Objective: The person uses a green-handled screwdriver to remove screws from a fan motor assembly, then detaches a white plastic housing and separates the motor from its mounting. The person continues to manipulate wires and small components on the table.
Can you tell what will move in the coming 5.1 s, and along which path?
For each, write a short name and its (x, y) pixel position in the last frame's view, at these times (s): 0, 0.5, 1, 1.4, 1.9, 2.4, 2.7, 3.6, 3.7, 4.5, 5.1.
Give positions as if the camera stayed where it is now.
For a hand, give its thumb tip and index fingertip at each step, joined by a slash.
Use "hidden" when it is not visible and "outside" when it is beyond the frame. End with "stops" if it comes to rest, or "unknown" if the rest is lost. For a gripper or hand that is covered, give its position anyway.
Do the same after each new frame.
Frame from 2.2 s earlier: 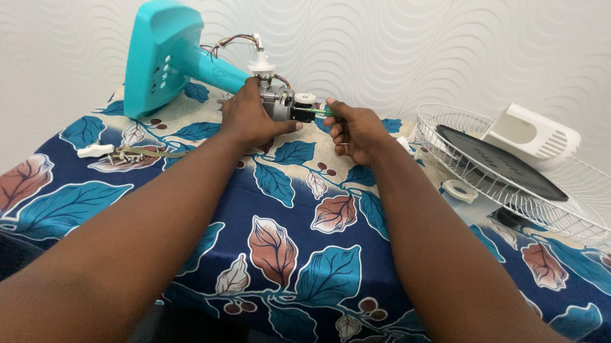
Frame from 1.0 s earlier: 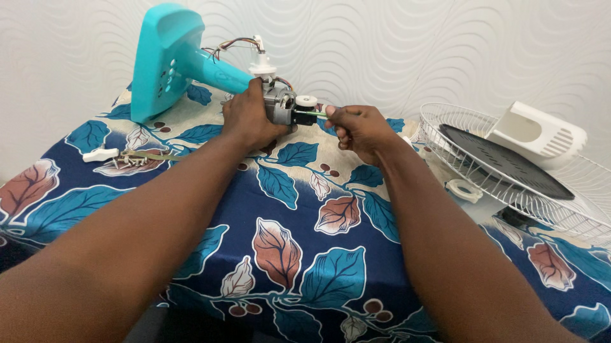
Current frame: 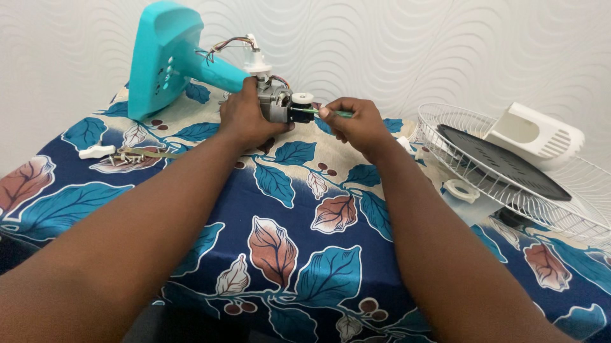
green-handled screwdriver: (327, 112) (322, 115) (322, 115) (327, 113) (324, 92) (324, 89) (315, 90) (291, 48) stops
fan motor assembly with white bracket and wires: (275, 102) (278, 102) (280, 102) (282, 110) (284, 110) (286, 111) (283, 112) (284, 108) stops
left hand: (290, 130)/(254, 82) (291, 131)/(258, 78) (299, 130)/(261, 68) (280, 76)/(272, 76) (275, 67)/(278, 87) (290, 76)/(264, 64) (278, 71)/(247, 52) (277, 71)/(264, 56) (279, 70)/(265, 54) (281, 68)/(257, 37) (282, 75)/(254, 50)
right hand: (320, 113)/(322, 118) (325, 108)/(326, 131) (326, 109)/(328, 131) (335, 108)/(335, 127) (297, 109)/(312, 109) (295, 115)/(306, 106) (294, 112)/(305, 106) (271, 58)/(280, 54) (269, 58)/(279, 53) (273, 58)/(277, 49) (273, 60)/(275, 48)

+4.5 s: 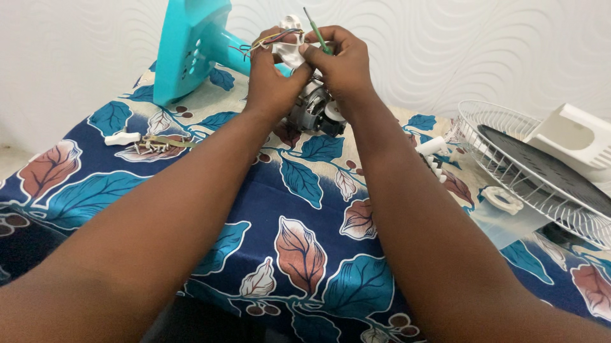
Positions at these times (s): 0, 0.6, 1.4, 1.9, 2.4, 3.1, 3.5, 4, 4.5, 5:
green-handled screwdriver: (323, 42) (320, 44) (335, 50) (334, 51) (322, 52) (317, 50) (326, 45) (324, 50) (323, 52) (321, 46)
left hand: (310, 61)/(287, 27) (310, 69)/(282, 40) (314, 68)/(310, 39) (296, 48)/(299, 50) (293, 45)/(296, 55) (294, 42)/(297, 50) (289, 37)/(281, 40) (307, 49)/(294, 43) (297, 43)/(297, 48) (297, 44)/(292, 51)
right hand: (303, 50)/(307, 41) (303, 53)/(304, 39) (311, 58)/(319, 57) (314, 57)/(319, 55) (310, 51)/(316, 44) (308, 50)/(313, 44) (319, 49)/(321, 41) (312, 51)/(317, 49) (311, 54)/(314, 48) (310, 45)/(315, 46)

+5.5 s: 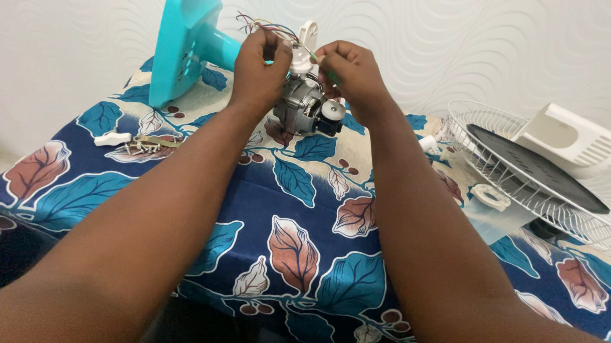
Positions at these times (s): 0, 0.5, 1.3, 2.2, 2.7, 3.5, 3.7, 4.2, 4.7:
green-handled screwdriver: (326, 70) (329, 86) (322, 86) (319, 82) (315, 78) (312, 65) (312, 65) (312, 63) (319, 58)
left hand: (289, 45)/(284, 47) (302, 56)/(295, 42) (283, 24)/(282, 36) (279, 21)/(275, 23) (284, 37)/(274, 28) (289, 46)/(277, 29) (288, 45)/(276, 29) (285, 43)/(272, 30) (284, 40)/(273, 29)
right hand: (321, 60)/(317, 62) (320, 73)/(313, 64) (312, 72)/(307, 62) (305, 68)/(305, 60) (306, 63)/(303, 57) (306, 62)/(304, 58) (301, 63)/(302, 57) (304, 63)/(302, 54) (308, 58)/(306, 50)

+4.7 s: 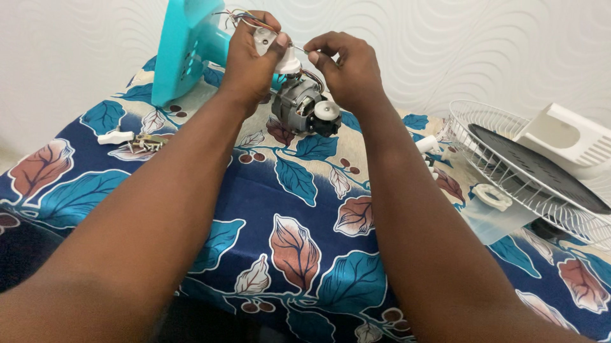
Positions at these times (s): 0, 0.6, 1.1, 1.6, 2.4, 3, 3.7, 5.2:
green-handled screwdriver: (322, 57) (321, 60) (320, 58) (313, 56) (330, 60) (327, 56) (328, 45) (338, 44)
left hand: (287, 39)/(276, 27) (287, 39)/(275, 29) (292, 39)/(280, 29) (291, 39)/(279, 28) (288, 33)/(281, 27) (288, 35)/(279, 30) (290, 35)/(285, 28) (300, 49)/(289, 39)
right hand: (311, 56)/(309, 48) (305, 62)/(307, 52) (303, 57)/(308, 53) (294, 58)/(301, 55) (297, 55)/(298, 46) (294, 58)/(300, 47) (303, 51)/(289, 39) (308, 50)/(316, 25)

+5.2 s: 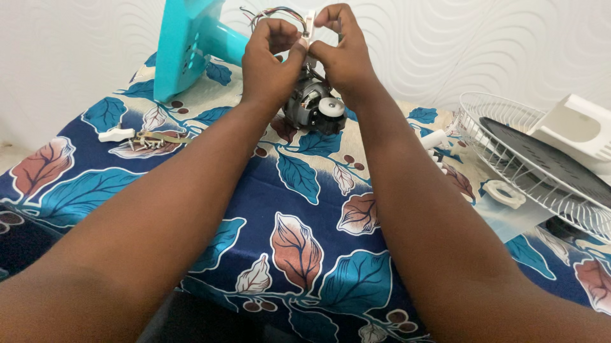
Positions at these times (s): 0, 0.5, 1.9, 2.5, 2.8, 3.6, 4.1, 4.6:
green-handled screwdriver: (340, 38) hidden hidden hidden hidden hidden (318, 48) (315, 47)
left hand: (301, 44)/(290, 34) (301, 40)/(299, 32) (292, 34)/(294, 39) (288, 34)/(290, 57) (294, 31)/(299, 42) (293, 36)/(293, 41) (294, 38)/(293, 48) (295, 36)/(293, 51)
right hand: (309, 44)/(317, 18) (312, 44)/(318, 35) (303, 47)/(308, 38) stops

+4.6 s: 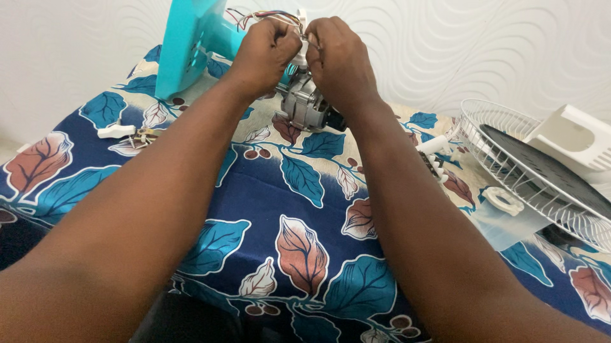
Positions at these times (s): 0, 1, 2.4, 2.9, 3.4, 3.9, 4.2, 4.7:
green-handled screwdriver: (319, 47) (323, 49) (319, 52) (317, 52) (317, 51) (325, 50) (332, 37) (331, 50)
right hand: (311, 45)/(311, 36) (308, 39)/(308, 34) (307, 39)/(310, 36) (306, 45)/(310, 37) (306, 43)/(311, 36) (313, 42)/(312, 34) (332, 40)/(336, 31) (300, 57)/(321, 24)

